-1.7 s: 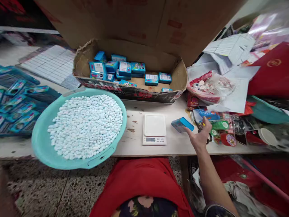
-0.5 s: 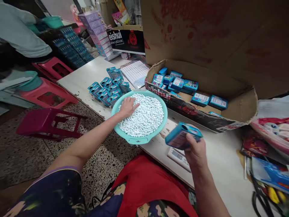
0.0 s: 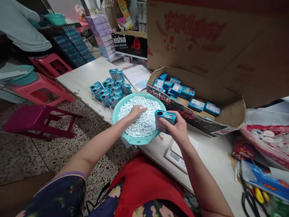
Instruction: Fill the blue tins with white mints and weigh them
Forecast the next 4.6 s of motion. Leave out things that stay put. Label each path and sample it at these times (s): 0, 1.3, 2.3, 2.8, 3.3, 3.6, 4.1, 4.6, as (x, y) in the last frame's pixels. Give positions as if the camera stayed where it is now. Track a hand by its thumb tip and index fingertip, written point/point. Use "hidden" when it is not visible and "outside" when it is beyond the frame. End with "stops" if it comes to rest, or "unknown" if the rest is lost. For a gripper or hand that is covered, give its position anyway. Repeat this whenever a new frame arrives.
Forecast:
blue mint tin: (165, 121) (149, 110) (159, 116) (158, 117) (146, 107) (145, 107) (148, 105) (146, 108)
left hand: (149, 108)/(144, 109) (147, 85)/(143, 90) (147, 101)/(146, 103) (147, 106)/(144, 108) unknown
right hand: (162, 118)/(166, 114) (143, 112)/(148, 107) (153, 117)/(158, 110) (155, 116)/(159, 111) (142, 110)/(146, 106) stops

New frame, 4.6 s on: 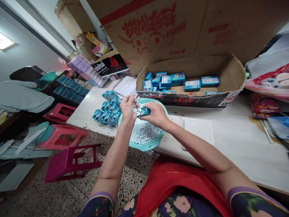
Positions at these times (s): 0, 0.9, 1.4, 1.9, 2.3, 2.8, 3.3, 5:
blue mint tin: (143, 112) (147, 111) (158, 114) (149, 114) (160, 114) (151, 114) (145, 113) (196, 122)
handful of white mints: (137, 109) hidden hidden hidden hidden (128, 110) (132, 108) (136, 114)
left hand: (135, 90)/(132, 97) (136, 90)/(135, 98) (132, 104)/(131, 108) (136, 97)/(137, 100) (150, 116)/(150, 116) (125, 98)/(128, 105) (123, 93)/(130, 103) (135, 105)/(136, 109)
right hand: (140, 115)/(141, 109) (144, 116)/(144, 109) (153, 119)/(155, 109) (144, 118)/(145, 110) (156, 120)/(158, 109) (148, 119)/(149, 111) (141, 118)/(142, 110) unknown

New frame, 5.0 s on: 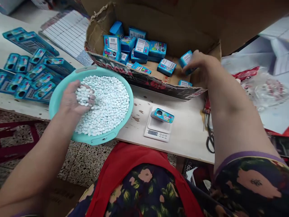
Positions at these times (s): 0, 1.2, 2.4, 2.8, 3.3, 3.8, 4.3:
blue mint tin: hidden (128, 101) (95, 95) (95, 95) (99, 95) (114, 95) (108, 97)
handful of white mints: (84, 95) (82, 96) (69, 88) (66, 89) (69, 90) (73, 91) (75, 92)
left hand: (80, 80)/(84, 88) (73, 81)/(81, 86) (49, 53)/(57, 66) (42, 49)/(60, 69) (47, 50)/(66, 67) (113, 94)/(115, 94) (68, 72)/(77, 81)

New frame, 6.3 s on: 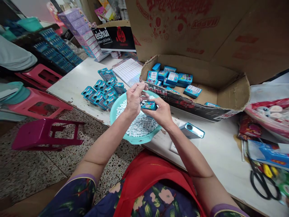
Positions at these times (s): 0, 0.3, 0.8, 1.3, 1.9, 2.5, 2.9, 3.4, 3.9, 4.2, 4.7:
blue mint tin: (192, 131) (192, 131) (192, 131) (192, 131) (192, 131) (192, 131) (192, 131) (194, 130) (156, 110) (154, 109) (192, 125)
blue mint tin: (149, 105) (148, 104) (158, 109) (145, 109) (148, 107) (199, 122) (230, 148) (234, 150) stops
handful of white mints: (143, 98) (142, 99) (139, 101) (137, 102) hidden hidden hidden hidden hidden hidden hidden
left hand: (143, 82)/(145, 87) (136, 80)/(138, 82) (147, 107)/(143, 110) (135, 79)/(136, 92) (134, 90)/(136, 93) (136, 109)/(135, 106) (143, 117)/(141, 115) (154, 108)/(152, 104) (140, 97)/(148, 99) (143, 101)/(146, 101) (141, 109)/(139, 103)
right hand: (144, 109)/(146, 102) (144, 109)/(148, 101) (153, 110)/(157, 102) (139, 111)/(143, 105) (143, 109)/(147, 102) (196, 125)/(207, 115) (230, 146)/(241, 146) (191, 133)/(198, 127) (151, 110)/(159, 107) (152, 110)/(157, 106) (191, 130)/(197, 122)

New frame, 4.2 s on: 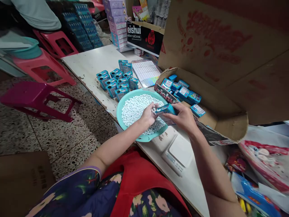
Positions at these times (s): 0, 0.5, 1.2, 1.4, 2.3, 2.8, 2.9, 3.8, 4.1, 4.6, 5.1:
blue mint tin: (166, 113) (193, 140) (191, 150) stops
left hand: (154, 102)/(157, 104) (151, 109)/(150, 103) (143, 116)/(142, 113) (142, 115)/(141, 114) (141, 114)/(140, 113) (140, 114)/(140, 112) (140, 114)/(140, 112) (141, 115)/(142, 114) (141, 115)/(142, 114) stops
right hand: (162, 114)/(167, 111) (190, 144)/(197, 139) (203, 161)/(208, 155) (213, 170)/(214, 166) (203, 166)/(204, 163) (200, 162)/(203, 156) (199, 161)/(202, 155) (193, 158)/(200, 153) (192, 158)/(200, 153) (191, 158)/(199, 152) (190, 157)/(198, 151)

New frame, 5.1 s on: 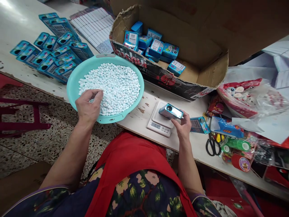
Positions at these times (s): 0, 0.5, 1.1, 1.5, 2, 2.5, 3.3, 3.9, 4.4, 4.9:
blue mint tin: (172, 112) (172, 112) (172, 112) (172, 112) (172, 112) (171, 112) (138, 107) (52, 82) (54, 77) (54, 77)
blue mint tin: (200, 125) (200, 125) (200, 125) (200, 125) (200, 125) (200, 125) (200, 125) (200, 125) (176, 115) (171, 113)
left hand: (101, 93)/(101, 92) (101, 93)/(101, 92) (102, 93)/(101, 92) (101, 93)/(101, 92) (101, 93)/(101, 91) (102, 93)/(102, 92) (135, 116)/(138, 98) (63, 86)/(46, 86) (81, 88)/(75, 81) (115, 86)/(111, 88)
right hand: (172, 119)/(179, 110) (173, 118)/(179, 110) (171, 121)/(179, 112) (172, 122)/(180, 113) (169, 120)/(179, 109) (167, 120)/(180, 107) (139, 114)/(145, 99) (201, 128)/(223, 130) (173, 118)/(180, 113) (199, 126)/(202, 121)

